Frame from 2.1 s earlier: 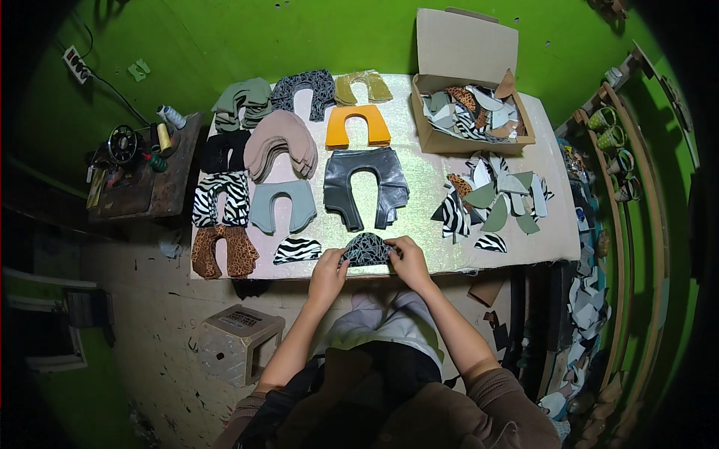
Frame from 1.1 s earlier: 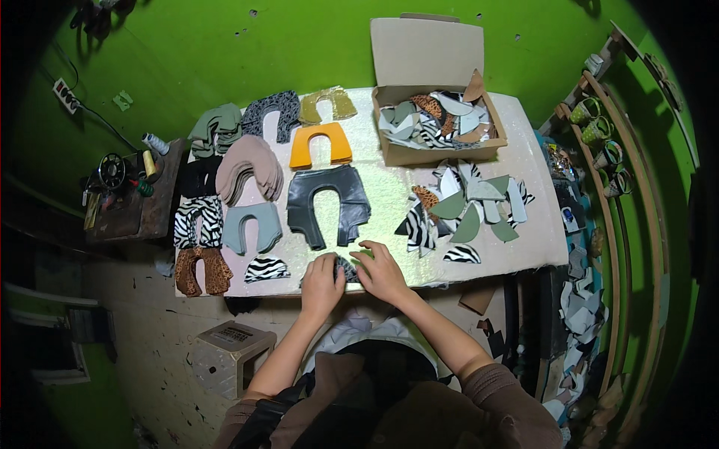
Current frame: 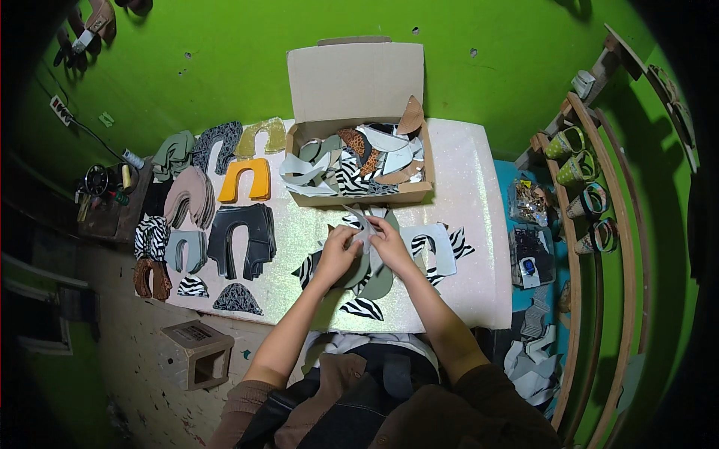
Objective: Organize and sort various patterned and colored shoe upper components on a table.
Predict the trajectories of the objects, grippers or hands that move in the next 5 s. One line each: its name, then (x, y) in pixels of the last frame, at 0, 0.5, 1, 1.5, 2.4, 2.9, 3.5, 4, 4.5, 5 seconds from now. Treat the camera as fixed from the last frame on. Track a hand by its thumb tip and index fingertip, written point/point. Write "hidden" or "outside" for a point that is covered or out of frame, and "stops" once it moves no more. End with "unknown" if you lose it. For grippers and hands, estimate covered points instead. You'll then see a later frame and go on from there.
zebra U-shaped shoe upper: (434, 238) (423, 236) (416, 234) (354, 239) (320, 232) (238, 250) (195, 258) (151, 249) (150, 228) (151, 228)
left hand: (359, 245)/(356, 234) (335, 293)/(342, 280) (333, 275)/(332, 260) (335, 273)/(329, 257) (294, 249)/(306, 237) (243, 260)/(248, 250) (202, 266)/(204, 253) (151, 257)/(153, 247) (150, 234)/(149, 228) (159, 247)/(155, 232)
right hand: (371, 238)/(367, 218) (406, 267)/(407, 250) (415, 257)/(431, 239) (362, 273)/(350, 253) (331, 255)/(356, 223) (280, 255)/(288, 234) (235, 257)/(239, 240) (171, 254)/(177, 245) (166, 231)/(169, 222) (164, 252)/(168, 233)

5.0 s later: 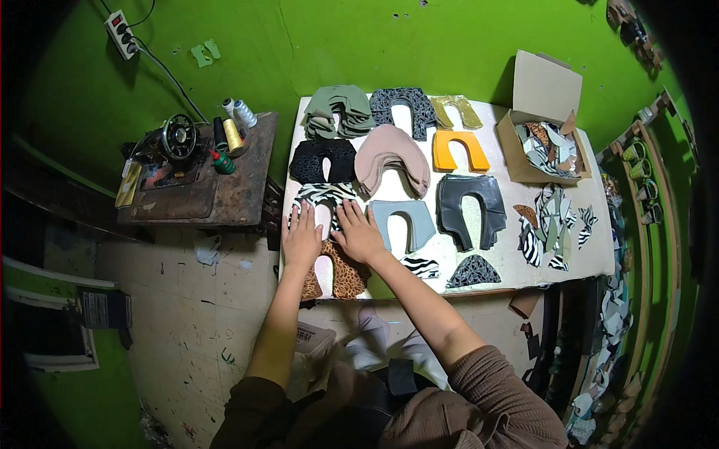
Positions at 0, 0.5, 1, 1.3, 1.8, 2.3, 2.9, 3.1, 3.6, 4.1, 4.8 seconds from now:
zebra half-moon piece: hidden hidden hidden hidden hidden hidden (546, 214) (549, 220) (527, 218) (534, 227) (502, 230)
left hand: (319, 227)/(311, 207) (440, 287)/(439, 267) (501, 277)/(503, 261) (521, 249)/(521, 234) (527, 232)/(524, 216) (531, 237)/(528, 218) (540, 215)/(534, 213) (541, 220)/(537, 220) (524, 221)/(512, 214) (529, 230)/(525, 220) (493, 236)/(491, 231)
right hand: (336, 233)/(341, 207) (444, 286)/(451, 261) (532, 273)/(535, 256) (548, 247)/(550, 233) (557, 233)/(556, 220) (559, 231)/(556, 218) (558, 230)/(553, 218) (560, 220)/(550, 215) (551, 214)/(547, 208) (540, 230)/(540, 214) (530, 256)/(524, 251)

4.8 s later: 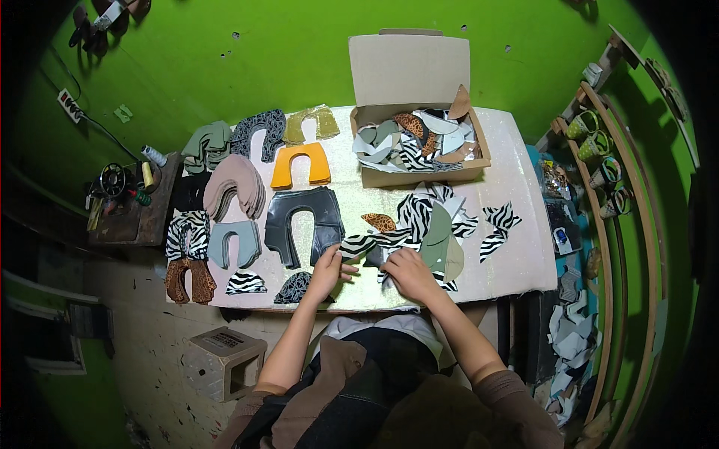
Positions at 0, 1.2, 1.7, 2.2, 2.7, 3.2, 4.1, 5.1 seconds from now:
zebra half-moon piece: (357, 245) (345, 234) (347, 236) (352, 235) (358, 243) (358, 248) (363, 254) (336, 266)
zebra half-moon piece: (392, 238) (386, 240) (382, 246) (389, 249) (369, 240) (363, 245) (365, 253) (337, 264)
zebra half-moon piece: (413, 216) (413, 216) (413, 216) (413, 216) (413, 216) (413, 216) (401, 252) (337, 263)
left hand: (340, 252)/(346, 245) (335, 243)/(338, 236) (338, 244)/(340, 238) (341, 244)/(345, 238) (348, 245)/(357, 240) (351, 254)/(356, 246) (351, 260)/(358, 254) (323, 266)/(337, 260)
right hand: (394, 274)/(384, 267) (402, 236)/(398, 220) (389, 253)/(389, 241) (390, 242)/(393, 230) (376, 241)/(380, 231) (380, 245)/(384, 236) (416, 235)/(413, 225) (361, 274)/(355, 268)

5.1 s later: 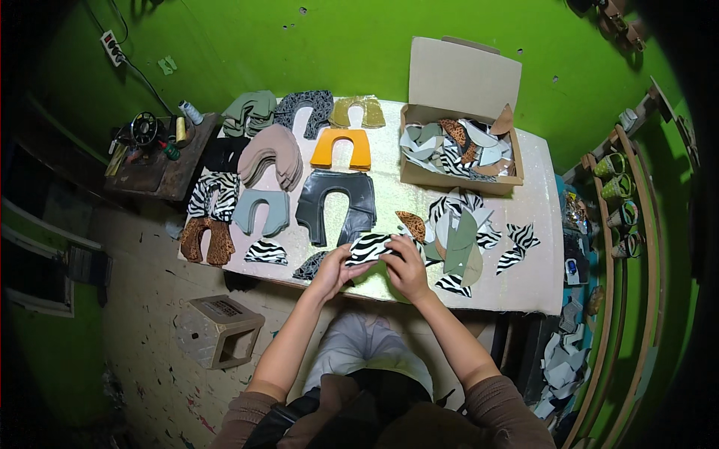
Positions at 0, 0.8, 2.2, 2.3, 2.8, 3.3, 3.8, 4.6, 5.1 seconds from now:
zebra half-moon piece: (368, 249) (261, 251) (263, 257) (262, 256) (268, 259) stops
zebra half-moon piece: (368, 248) (261, 251) (263, 257) (262, 256) (268, 259) stops
zebra half-moon piece: (371, 247) (257, 249) (262, 256) (261, 255) (268, 259) stops
zebra half-moon piece: hidden (417, 252) (417, 252) (417, 252) (417, 252) (417, 252) (407, 250) (427, 264) (424, 249)
left hand: (352, 248)/(365, 246) (266, 265)/(262, 245) (267, 272)/(267, 249) (268, 272)/(267, 249) (266, 274)/(269, 250) (280, 268)/(283, 253) (390, 262)/(393, 251) (416, 262)/(412, 250) (411, 249)/(409, 243)
right hand: (388, 263)/(384, 256) (281, 268)/(278, 239) (282, 277)/(284, 248) (279, 276)/(282, 247) (274, 281)/(274, 250) (296, 272)/(295, 257) (405, 268)/(419, 245) (436, 276)/(433, 253) (436, 259)/(439, 246)

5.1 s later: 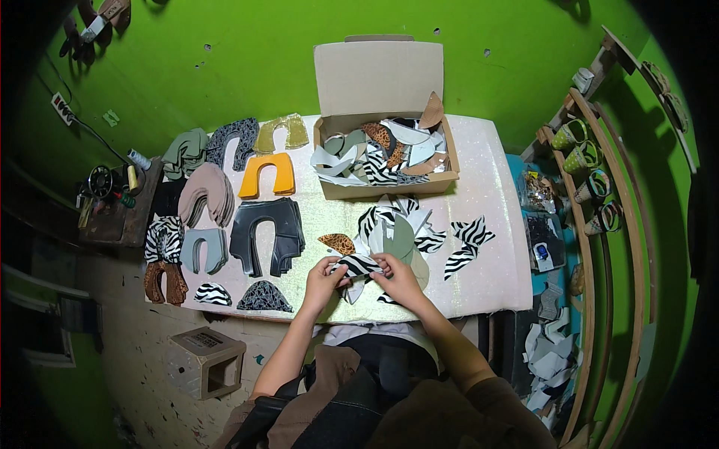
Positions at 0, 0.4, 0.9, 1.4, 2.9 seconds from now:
zebra half-moon piece: (357, 265) (362, 265) (360, 263) (358, 261) (345, 256)
left hand: (345, 267)/(344, 260) (347, 271)/(354, 268) (340, 267)/(350, 271) (333, 270)/(346, 267) (330, 255)/(341, 256)
right hand: (373, 274)/(375, 260) (373, 269)/(376, 257) (380, 257)/(379, 252) (378, 255)/(378, 249) (378, 246)/(369, 243)

